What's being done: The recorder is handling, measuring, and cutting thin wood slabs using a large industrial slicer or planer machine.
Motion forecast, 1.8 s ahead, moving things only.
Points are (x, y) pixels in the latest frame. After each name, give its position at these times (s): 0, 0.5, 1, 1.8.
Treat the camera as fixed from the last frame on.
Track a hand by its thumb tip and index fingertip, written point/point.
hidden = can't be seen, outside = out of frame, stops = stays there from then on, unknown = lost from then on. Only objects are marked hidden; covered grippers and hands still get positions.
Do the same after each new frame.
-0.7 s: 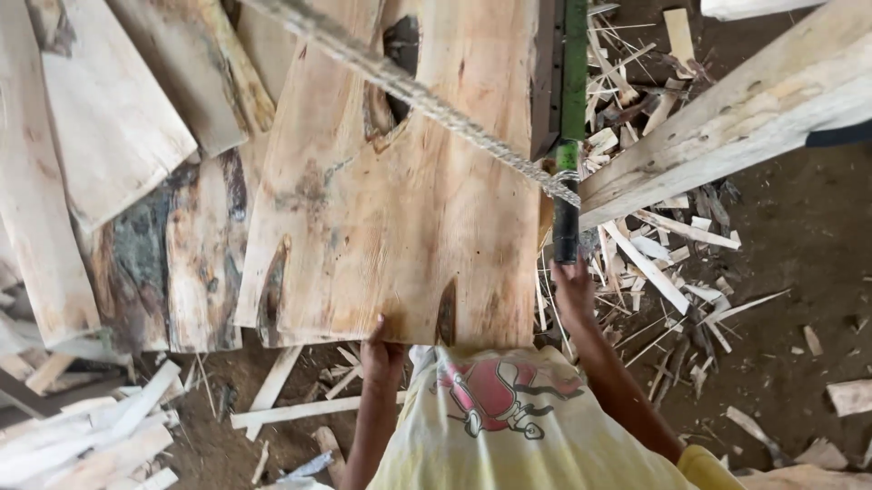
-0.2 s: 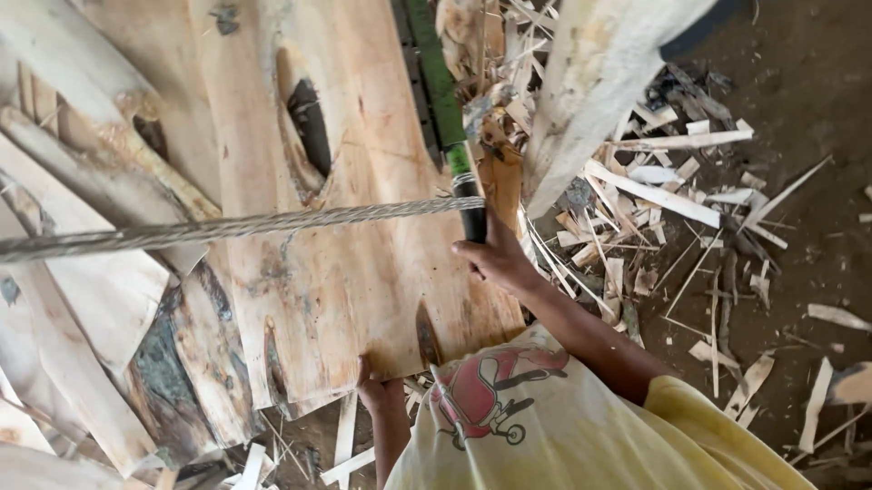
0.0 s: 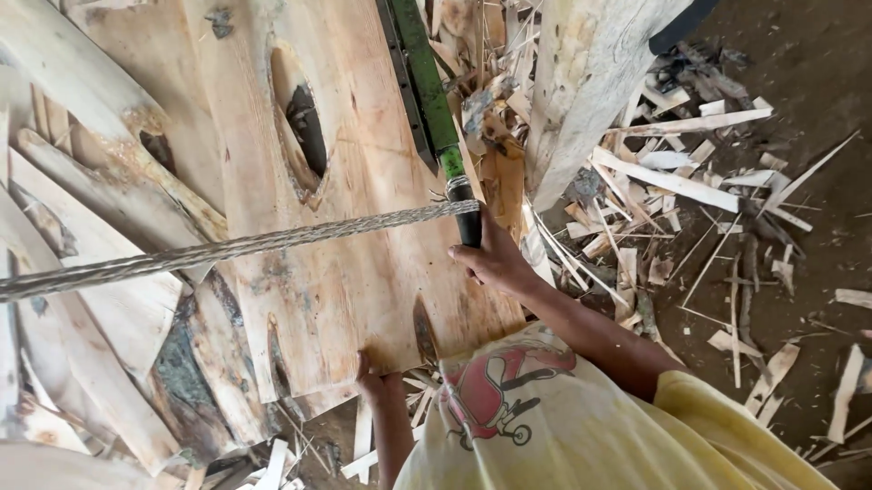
thin wood slab with oval knot hole: (357, 201) (361, 192) (354, 209) (338, 245)
green cutter blade lever with black handle: (435, 102) (450, 98) (442, 107) (416, 132)
left hand: (359, 351)/(364, 343) (344, 344)/(351, 338) (366, 358)/(371, 351) (377, 366)/(383, 353)
right hand: (452, 250)/(465, 208) (467, 247)/(496, 192) (471, 234)/(487, 196) (461, 247)/(469, 204)

